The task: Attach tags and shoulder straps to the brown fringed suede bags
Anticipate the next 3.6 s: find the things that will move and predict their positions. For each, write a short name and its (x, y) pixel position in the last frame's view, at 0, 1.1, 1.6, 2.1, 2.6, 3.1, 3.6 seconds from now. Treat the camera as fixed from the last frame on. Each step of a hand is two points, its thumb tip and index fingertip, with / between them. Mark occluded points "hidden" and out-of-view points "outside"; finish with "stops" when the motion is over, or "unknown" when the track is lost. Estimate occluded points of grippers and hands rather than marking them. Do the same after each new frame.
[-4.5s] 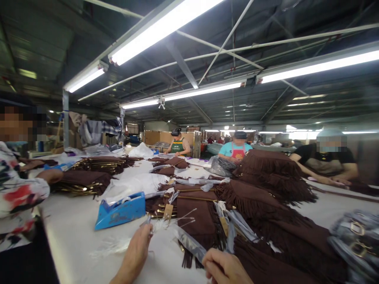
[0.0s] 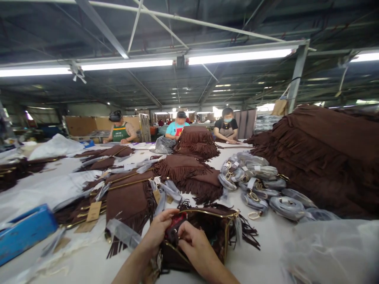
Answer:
brown fringed suede bag: (198, 237) (201, 239) (204, 240) (203, 233) (207, 240) (206, 241) (205, 243)
right hand: (183, 245)/(179, 241) (192, 253)/(198, 275) (186, 249)/(191, 269) (186, 249)/(181, 245) (189, 249)/(183, 250) (184, 240)/(181, 242) (185, 243)/(183, 240)

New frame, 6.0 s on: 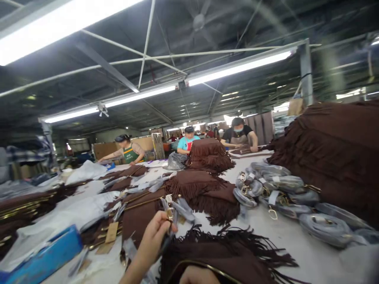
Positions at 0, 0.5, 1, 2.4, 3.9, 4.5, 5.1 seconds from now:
brown fringed suede bag: hidden (224, 272) (231, 273) (222, 274) (218, 270) (220, 271) (216, 274)
coiled plastic-wrapped shoulder strap: (161, 246) (160, 252) (160, 258) (161, 261) (159, 264) (159, 266) (169, 274)
left hand: (171, 221)/(172, 225) (178, 253)/(183, 242) (182, 263)/(191, 250) (189, 266)/(189, 274) (190, 271)/(191, 283) (189, 269)/(190, 282) (168, 268)/(182, 253)

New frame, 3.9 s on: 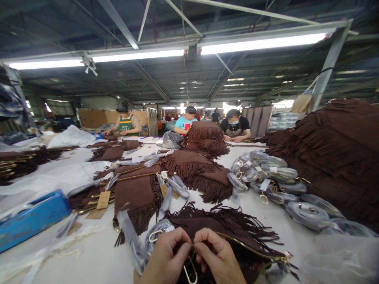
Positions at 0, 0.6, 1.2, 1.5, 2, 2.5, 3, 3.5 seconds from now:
brown fringed suede bag: (219, 246) (220, 247) (216, 249) (215, 258) (218, 266) (249, 281) (214, 258) (204, 238)
coiled plastic-wrapped shoulder strap: (158, 237) (157, 238) (167, 246) (167, 243) (163, 219) (212, 246) (200, 269) hidden
left hand: (190, 245)/(190, 256) (189, 243)/(189, 255) (167, 240)/(181, 227) (153, 260)/(169, 221) (156, 231)/(163, 195) (189, 267)/(205, 219) (171, 232)/(173, 244) (172, 234)/(180, 234)
right hand: (192, 242)/(196, 250) (191, 243)/(194, 251) (192, 242)/(189, 248) (208, 233)/(202, 240) (212, 233)/(203, 239) (216, 261)/(202, 232) (209, 272)/(191, 267) (211, 247)/(201, 228)

